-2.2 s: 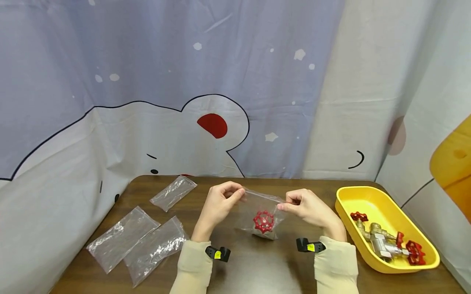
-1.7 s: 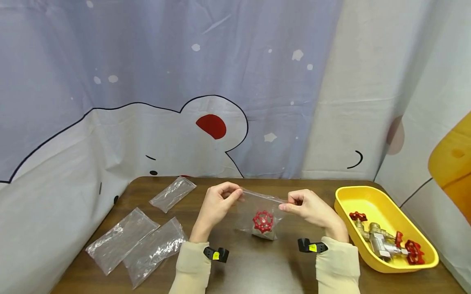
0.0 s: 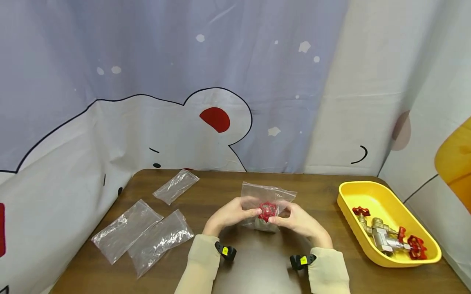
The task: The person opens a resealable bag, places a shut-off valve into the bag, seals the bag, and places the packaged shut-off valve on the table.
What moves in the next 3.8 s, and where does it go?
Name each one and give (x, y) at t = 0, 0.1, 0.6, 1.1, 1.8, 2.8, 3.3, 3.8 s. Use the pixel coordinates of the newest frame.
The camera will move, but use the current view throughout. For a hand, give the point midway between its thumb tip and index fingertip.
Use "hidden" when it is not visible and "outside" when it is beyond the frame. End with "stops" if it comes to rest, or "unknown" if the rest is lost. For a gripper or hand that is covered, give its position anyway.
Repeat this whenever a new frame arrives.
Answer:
clear bag containing a red-handled silver valve: (267, 208) (268, 208) (270, 205) (296, 189) (301, 189) (303, 189) (302, 188) (300, 186)
left hand: (260, 206) (260, 205) (263, 208) (290, 193) (298, 194) (282, 191) (261, 186) (216, 199)
right hand: (268, 211) (268, 211) (273, 207) (297, 188) (306, 190) (315, 187) (305, 183) (292, 190)

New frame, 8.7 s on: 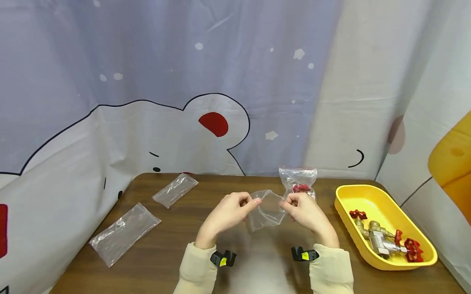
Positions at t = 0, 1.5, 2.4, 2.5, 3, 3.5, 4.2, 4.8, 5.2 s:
clear resealable plastic bag: (265, 210) (260, 219) stops
brass shut-off valve with red handle: (383, 232) (383, 232) (383, 232) (383, 232) (383, 232) (381, 229) (380, 216) (357, 194) (336, 185)
right hand: (283, 207) (300, 195) (365, 203) (367, 206) (368, 217) (372, 221) (370, 204) (352, 182) (337, 172)

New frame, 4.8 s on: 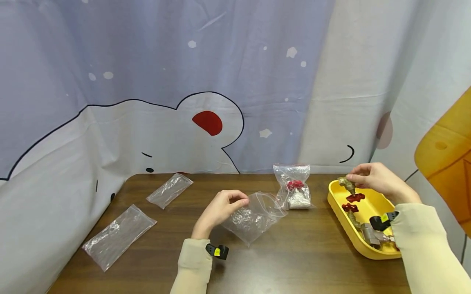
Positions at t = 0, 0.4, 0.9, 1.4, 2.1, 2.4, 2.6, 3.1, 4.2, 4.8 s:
brass shut-off valve with red handle: (350, 189) (330, 181) (302, 182) (284, 185) (271, 185) (266, 186) (265, 186) (264, 192) (261, 202) (255, 202)
left hand: (248, 201) (249, 201) (248, 201) (248, 200) (249, 196) (251, 194) (254, 193) (259, 194) (261, 189) (252, 187)
right hand: (344, 177) (330, 168) (308, 171) (293, 175) (279, 177) (274, 178) (273, 178) (270, 183) (263, 191) (266, 194)

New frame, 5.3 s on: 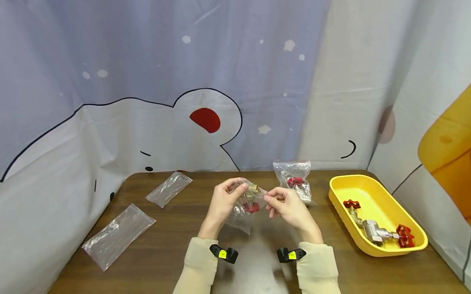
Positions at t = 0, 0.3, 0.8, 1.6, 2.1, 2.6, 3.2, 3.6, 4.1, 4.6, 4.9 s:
clear resealable plastic bag: (247, 207) (249, 208) (258, 210) (255, 212) (256, 210) (257, 210) (257, 210) (256, 210) (252, 213) stops
brass shut-off valve with red handle: (251, 198) (246, 217) (262, 219) stops
left hand: (246, 183) (244, 185) (245, 191) (246, 197) (239, 194) stops
right hand: (264, 199) (265, 195) (270, 192) (270, 194) (272, 193) (275, 187) (276, 185) (265, 185) (240, 195) stops

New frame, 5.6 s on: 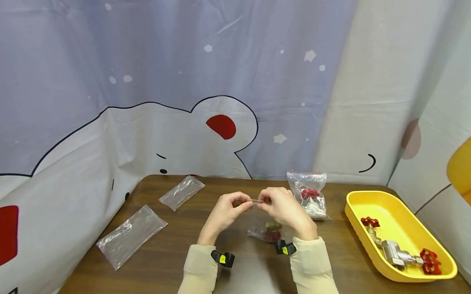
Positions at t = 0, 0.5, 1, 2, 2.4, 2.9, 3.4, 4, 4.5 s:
right hand: (258, 205) (257, 205) (260, 207) (264, 208) (265, 208) (268, 209) (271, 211) (270, 212) (274, 211)

